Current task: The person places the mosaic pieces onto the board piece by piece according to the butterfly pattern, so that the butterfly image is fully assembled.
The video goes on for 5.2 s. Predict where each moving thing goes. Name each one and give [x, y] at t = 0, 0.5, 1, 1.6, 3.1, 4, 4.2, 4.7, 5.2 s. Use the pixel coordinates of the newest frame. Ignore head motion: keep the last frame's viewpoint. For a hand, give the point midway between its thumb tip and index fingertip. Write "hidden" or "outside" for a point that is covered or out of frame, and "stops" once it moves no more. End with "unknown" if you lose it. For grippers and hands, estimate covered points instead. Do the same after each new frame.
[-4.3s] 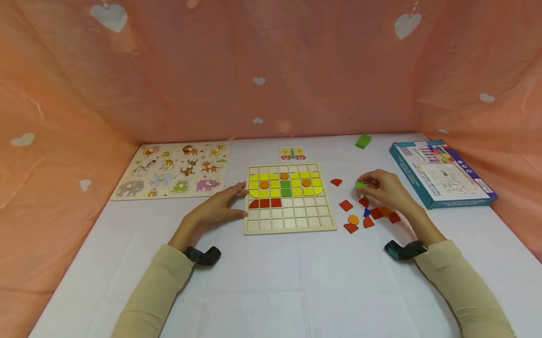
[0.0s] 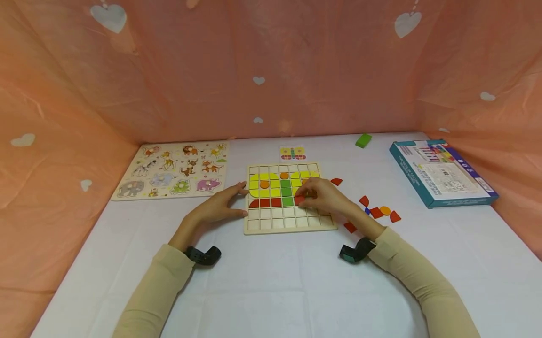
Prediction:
red square tile: [376, 213] [376, 213] [376, 213] [376, 213] [320, 193] [309, 200] stops
right hand: [293, 201] [293, 202] [306, 189] [371, 198] [315, 195] [305, 202] [305, 201] [313, 189] [351, 172]

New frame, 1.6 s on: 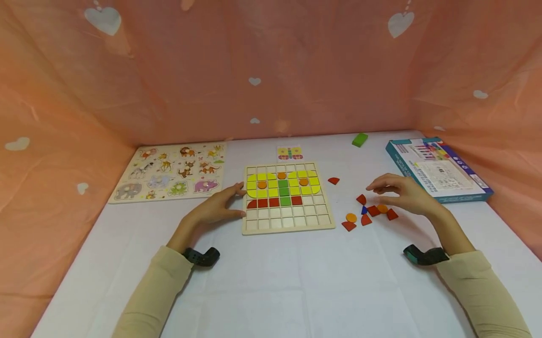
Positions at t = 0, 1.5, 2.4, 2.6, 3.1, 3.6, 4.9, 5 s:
red square tile: [373, 211] [317, 192] [307, 199] stops
right hand: [368, 196] [312, 195] [303, 201] [302, 201] [311, 189] [348, 171] [328, 179] [324, 182]

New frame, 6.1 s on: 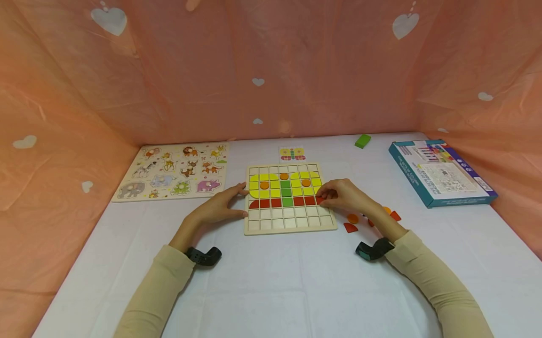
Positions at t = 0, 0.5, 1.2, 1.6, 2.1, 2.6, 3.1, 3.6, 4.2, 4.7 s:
red quarter-circle tile: [364, 200] [364, 200] [364, 200] [364, 200] [363, 201] [350, 193] [324, 207] stops
right hand: [316, 202] [344, 187] [377, 202] [371, 201] [358, 201] [344, 197] [317, 209] [319, 210] [324, 202] [368, 205]

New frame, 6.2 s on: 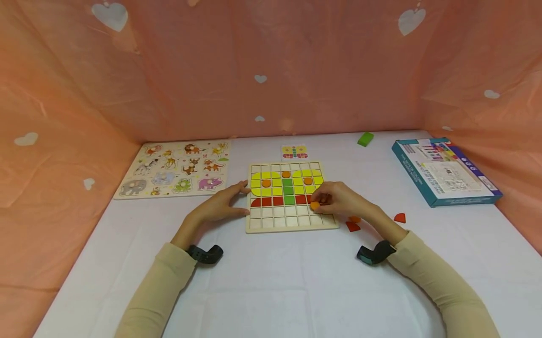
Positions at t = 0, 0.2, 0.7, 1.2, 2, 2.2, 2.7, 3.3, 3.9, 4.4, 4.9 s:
red quarter-circle tile: [400, 218] [400, 218] [400, 218] [400, 218] [400, 218] [400, 218] [400, 218] [398, 214] [391, 208] [370, 198] [308, 199]
right hand: [310, 207] [309, 209] [325, 196] [325, 209] [327, 200] [358, 204] [399, 217] [391, 216] [385, 210] [365, 202] [304, 203]

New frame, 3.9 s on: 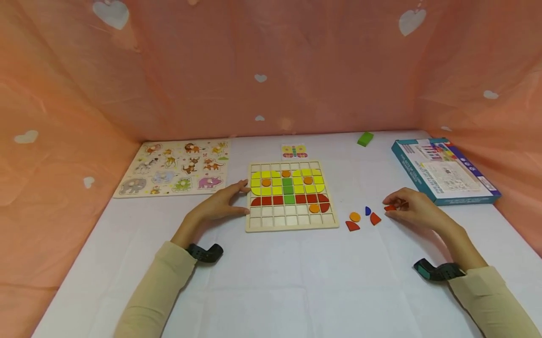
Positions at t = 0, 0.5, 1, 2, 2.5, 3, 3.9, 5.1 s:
red quarter-circle tile: [390, 207] [370, 197] [308, 198] [302, 208] stops
blue semicircle tile: [368, 210] [368, 210] [368, 210] [368, 210] [368, 210] [368, 210] [364, 211] [289, 208]
right hand: [385, 209] [365, 202] [303, 202] [299, 211] [299, 211] [322, 196] [363, 210] [287, 210]

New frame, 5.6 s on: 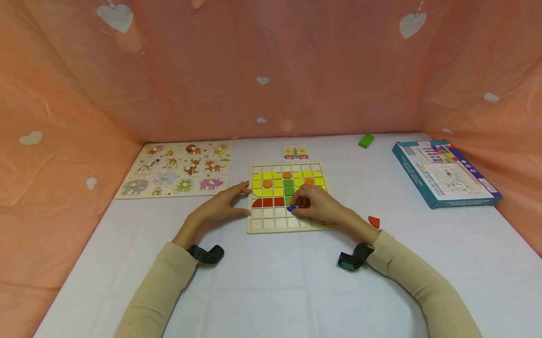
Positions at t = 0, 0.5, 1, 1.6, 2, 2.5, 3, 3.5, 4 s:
red quarter-circle tile: [374, 222] [374, 222] [374, 222] [374, 222] [374, 222] [376, 215] [367, 207] [298, 195] [280, 210]
right hand: [288, 211] [288, 209] [290, 207] [347, 204] [370, 219] [369, 217] [362, 207] [293, 197] [273, 211]

